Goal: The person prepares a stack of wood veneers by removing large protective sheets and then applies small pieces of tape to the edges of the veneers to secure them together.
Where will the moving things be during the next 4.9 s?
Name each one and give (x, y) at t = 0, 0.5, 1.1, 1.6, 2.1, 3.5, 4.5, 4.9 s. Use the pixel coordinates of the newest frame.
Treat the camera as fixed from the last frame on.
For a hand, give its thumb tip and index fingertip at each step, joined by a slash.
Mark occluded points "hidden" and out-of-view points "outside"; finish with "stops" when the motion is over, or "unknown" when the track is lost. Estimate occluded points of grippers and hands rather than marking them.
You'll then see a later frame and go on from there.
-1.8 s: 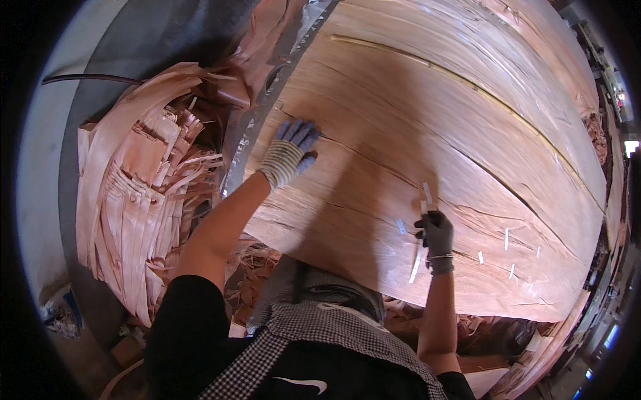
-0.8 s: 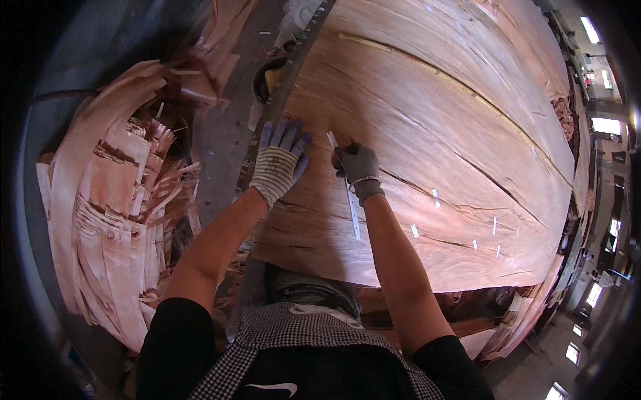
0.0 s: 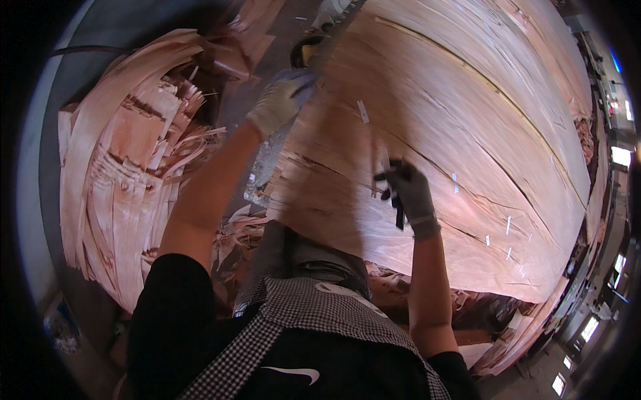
white tape strip: (386, 165) (371, 239) (297, 207) (291, 198) (289, 199) (332, 180) (414, 202) (473, 184)
black utility knife: (399, 205) (386, 266) (309, 214) (304, 205) (301, 200) (347, 190) (415, 232) (472, 210)
large wood veneer sheet: (451, 155) (449, 151) (459, 150) (462, 148) (459, 149) (458, 159) stops
left hand: (310, 97)/(311, 83) (261, 197)/(254, 187) (273, 194)/(271, 196) (274, 199)/(274, 198) (273, 199)/(268, 196) (311, 202)/(316, 171) (353, 183)/(364, 164) (451, 166)/(464, 146)
right hand: (389, 170)/(387, 170) (370, 245)/(370, 243) (295, 201)/(298, 200) (292, 197)/(293, 197) (289, 196)/(292, 198) (334, 167)/(333, 173) (414, 204)/(413, 199) (472, 186)/(468, 187)

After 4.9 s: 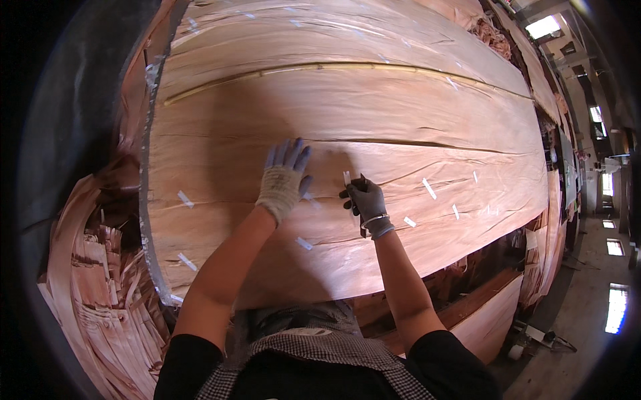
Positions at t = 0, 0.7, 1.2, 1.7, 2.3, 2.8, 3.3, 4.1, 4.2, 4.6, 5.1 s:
white tape strip: (348, 181) (395, 168) (414, 170) (420, 161) hidden hidden hidden hidden hidden hidden hidden
black utility knife: (363, 208) (402, 198) (416, 199) (420, 191) (421, 171) (363, 169) (340, 165) (272, 295) (269, 299) (219, 297) (207, 290)
left hand: (308, 181)/(308, 152) (383, 160)/(384, 138) (393, 162)/(396, 145) (390, 162)/(396, 146) (399, 159)/(404, 147) (281, 153)/(274, 128) (295, 152)/(294, 133) (209, 287)/(201, 270) (185, 288)/(179, 278) (173, 306)/(168, 299) (192, 294)/(193, 284)
right hand: (346, 184)/(345, 186) (396, 173)/(393, 173) (414, 174)/(411, 175) (420, 165)/(416, 166) (406, 154)/(406, 160) (351, 160)/(352, 165) (324, 164)/(334, 165) (269, 299)/(277, 294) (264, 302)/(271, 296) (220, 302)/(221, 292) (214, 298)/(207, 283)

